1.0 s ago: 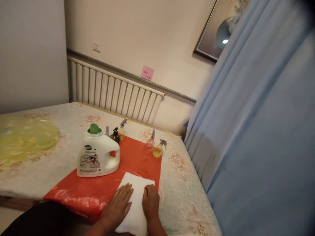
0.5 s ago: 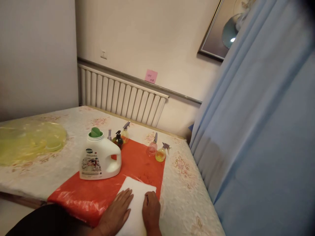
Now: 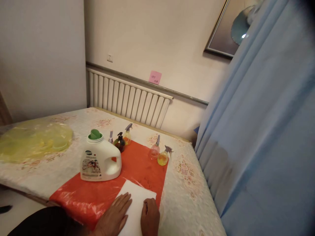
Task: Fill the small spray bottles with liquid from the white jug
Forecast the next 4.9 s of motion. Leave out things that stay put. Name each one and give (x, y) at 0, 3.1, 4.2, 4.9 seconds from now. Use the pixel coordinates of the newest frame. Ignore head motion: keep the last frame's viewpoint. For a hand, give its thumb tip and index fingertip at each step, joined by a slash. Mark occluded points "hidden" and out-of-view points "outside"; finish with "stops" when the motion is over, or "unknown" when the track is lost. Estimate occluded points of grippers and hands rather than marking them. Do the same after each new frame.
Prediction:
ribbed yellow spray bottle body: hidden hidden (129, 165) (115, 180)
gray spray head with dip tube: (111, 136) hidden (140, 148) (131, 155)
left hand: (124, 212)/(132, 201) (116, 200)/(125, 191) (117, 188)/(125, 174) (108, 184)/(122, 174)
right hand: (148, 203)/(143, 205) (109, 145)/(110, 147) (136, 153)/(140, 153) (127, 163)/(132, 159)

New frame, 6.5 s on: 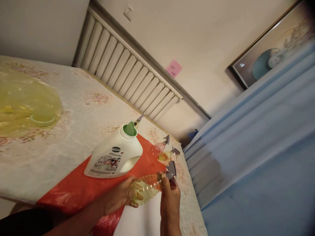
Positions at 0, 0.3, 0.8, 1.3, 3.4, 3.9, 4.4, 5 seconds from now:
ribbed yellow spray bottle body: (145, 189) (145, 191) (146, 189) (146, 189) (143, 194) (142, 197) (141, 192) (137, 187)
gray spray head with dip tube: (171, 170) (172, 171) (173, 172) (173, 174) (171, 173) (171, 172) (186, 171) (193, 173)
left hand: (138, 189)/(144, 181) (135, 178)/(145, 190) (136, 183)/(143, 182) (138, 186)/(144, 181) unknown
right hand: (164, 174)/(166, 168) (166, 175)/(167, 168) (167, 176)/(169, 170) (167, 177)/(171, 170) (164, 179)/(166, 171) (165, 178)/(165, 172) (179, 175)/(182, 169) (186, 177)/(188, 171)

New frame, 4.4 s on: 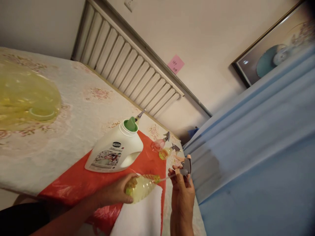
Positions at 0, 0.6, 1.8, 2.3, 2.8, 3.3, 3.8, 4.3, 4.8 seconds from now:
white detergent jug with green spout: (114, 150) (114, 150) (114, 150) (114, 150) (114, 150) (114, 150) (114, 150) (114, 150) (106, 137)
ribbed yellow spray bottle body: (141, 187) (137, 182) (135, 182) stops
gray spray head with dip tube: (186, 167) (193, 170) (187, 171) (190, 176) (168, 178) (157, 171) (155, 170) hidden hidden
left hand: (130, 200)/(139, 176) (126, 194)/(136, 172) (128, 190)/(134, 172) (128, 188)/(133, 170) (127, 189)/(133, 170) (127, 190)/(133, 170) (127, 191)/(133, 171) (128, 193)/(133, 173) (128, 195)/(134, 176)
right hand: (179, 171)/(182, 165) (186, 173)/(188, 167) (180, 173)/(183, 168) (185, 175)/(185, 173) (167, 174)/(168, 176) (157, 165)/(157, 168) (156, 164)/(157, 164) (131, 154)/(131, 145) (121, 139)/(125, 136)

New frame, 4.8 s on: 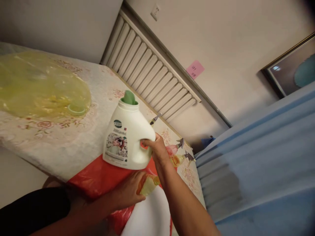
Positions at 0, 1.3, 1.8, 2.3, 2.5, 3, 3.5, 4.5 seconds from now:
white detergent jug with green spout: (127, 136) (195, 220) (194, 222) (194, 221) (195, 221) (197, 220) (198, 219) (199, 219)
ribbed yellow spray bottle body: (148, 185) (144, 175) stops
left hand: (141, 197)/(148, 179) (144, 185)/(147, 163) (146, 178)/(151, 165) stops
right hand: (141, 140)/(145, 138) (216, 212)/(209, 218) (210, 215)/(197, 206) (208, 211)/(195, 200) (209, 211)/(195, 199) (209, 208)/(195, 198) (209, 206)/(195, 196) (209, 205)/(195, 196)

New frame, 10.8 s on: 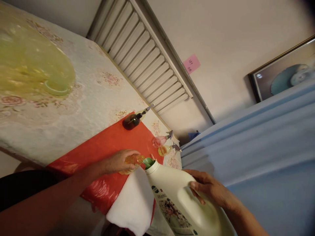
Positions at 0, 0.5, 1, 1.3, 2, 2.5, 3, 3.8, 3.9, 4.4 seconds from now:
white detergent jug with green spout: (182, 197) (182, 198) (182, 198) (182, 198) (182, 197) (182, 197) (182, 197) (182, 198) (178, 199) (171, 192)
left hand: (135, 166)/(141, 155) (134, 167)/(140, 155) (134, 166)/(140, 155) (135, 166)/(140, 154) (135, 167)/(141, 155) (134, 166)/(141, 155) (135, 167)/(141, 155) (134, 167)/(140, 156) (133, 167)/(140, 155) (132, 174)/(139, 154)
right hand: (190, 183)/(178, 176) (189, 183)/(178, 176) (189, 183)/(178, 176) (189, 183)/(178, 176) (189, 182)/(178, 176) (189, 182)/(178, 177) (189, 182)/(178, 177) (189, 183)/(177, 177) (188, 186)/(177, 179) (185, 189)/(186, 187)

